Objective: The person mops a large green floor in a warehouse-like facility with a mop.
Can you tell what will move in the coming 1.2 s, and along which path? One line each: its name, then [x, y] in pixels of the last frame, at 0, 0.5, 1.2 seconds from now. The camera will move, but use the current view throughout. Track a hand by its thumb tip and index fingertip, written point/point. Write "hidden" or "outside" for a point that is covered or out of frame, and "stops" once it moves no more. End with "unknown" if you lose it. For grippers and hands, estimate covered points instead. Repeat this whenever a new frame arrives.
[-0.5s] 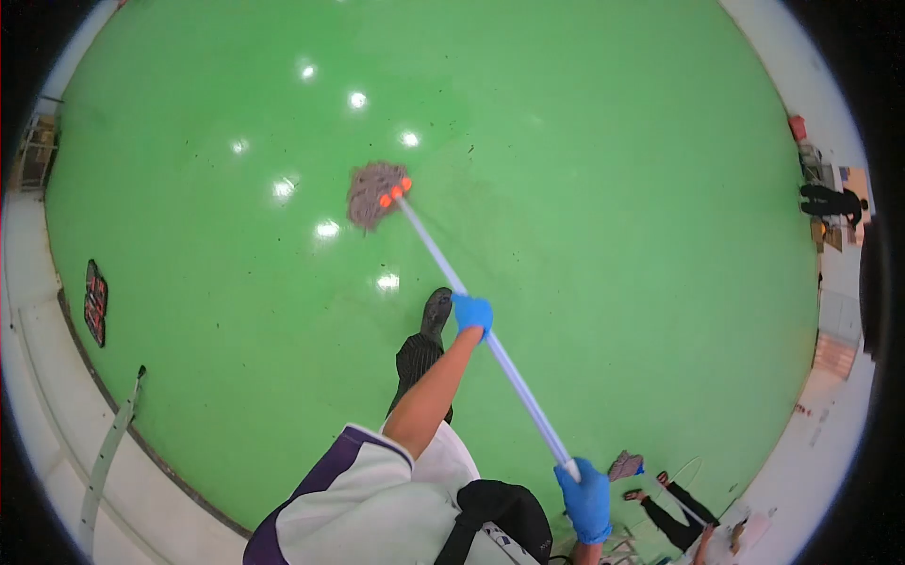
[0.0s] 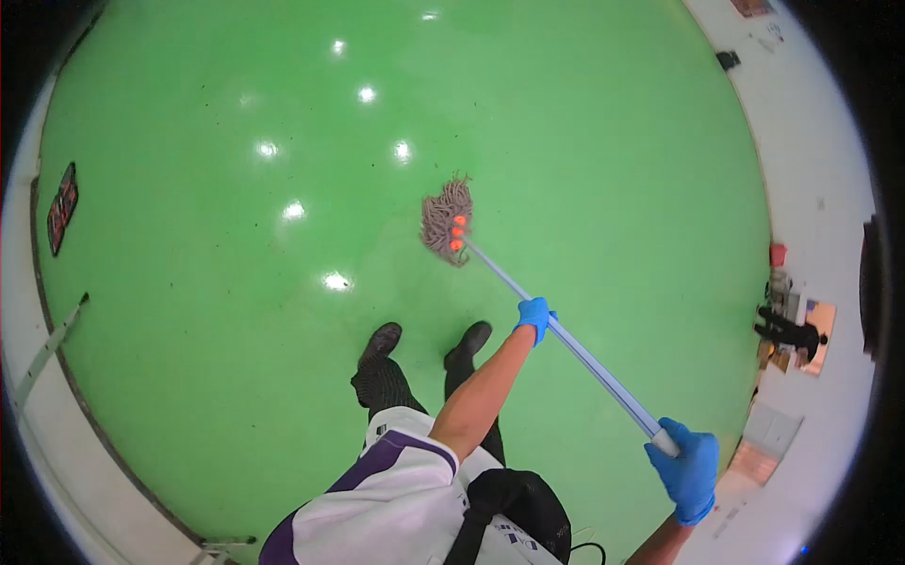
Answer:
string mop with orange clamp and pale blue handle: [527, 299] [557, 257] [557, 209]
left hand: [545, 301]/[550, 306] [527, 250]/[529, 254] [547, 179]/[552, 178]
right hand: [656, 448]/[669, 427] [734, 311]/[715, 280] [761, 228]/[759, 232]

